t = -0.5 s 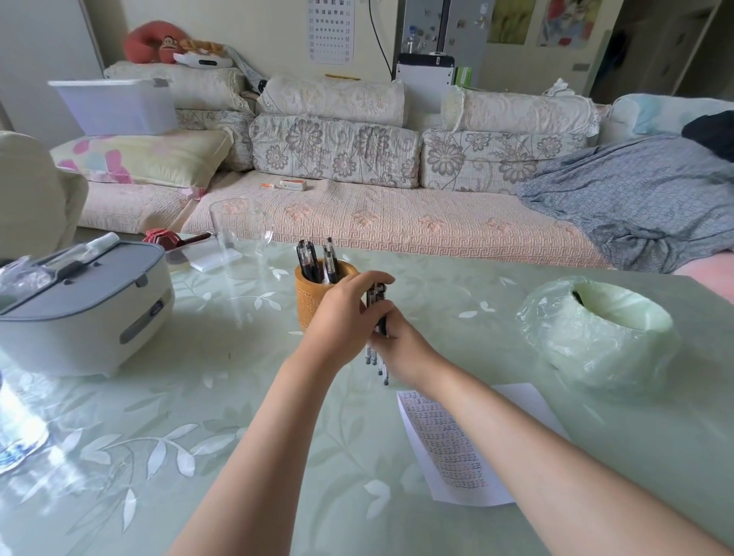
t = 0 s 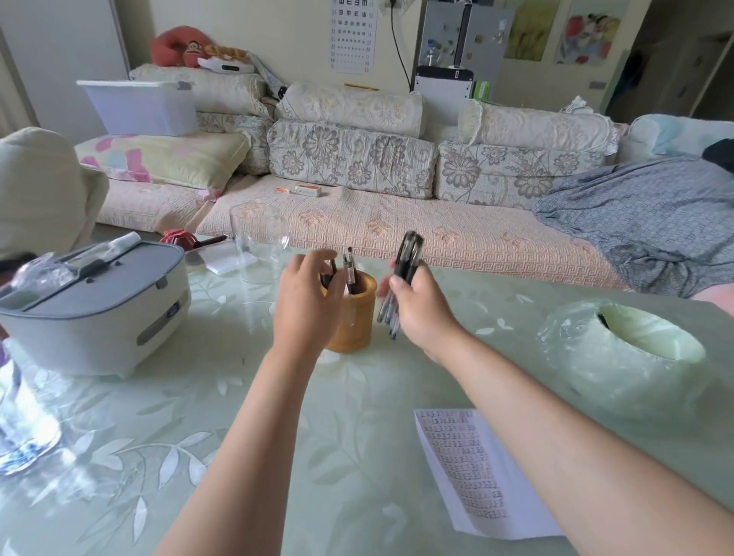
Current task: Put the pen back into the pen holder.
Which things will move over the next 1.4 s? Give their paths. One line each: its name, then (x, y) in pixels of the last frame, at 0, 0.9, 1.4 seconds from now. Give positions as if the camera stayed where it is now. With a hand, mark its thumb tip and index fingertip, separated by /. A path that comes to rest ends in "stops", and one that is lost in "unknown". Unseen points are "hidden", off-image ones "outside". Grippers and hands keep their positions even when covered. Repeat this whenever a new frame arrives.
bunch of black pens: (400, 283) (363, 277) (359, 278)
left hand: (344, 270)/(336, 253) (351, 292)/(326, 276) (351, 294)/(335, 286)
right hand: (397, 275)/(389, 268) (363, 279)/(372, 280) (357, 258)/(366, 254)

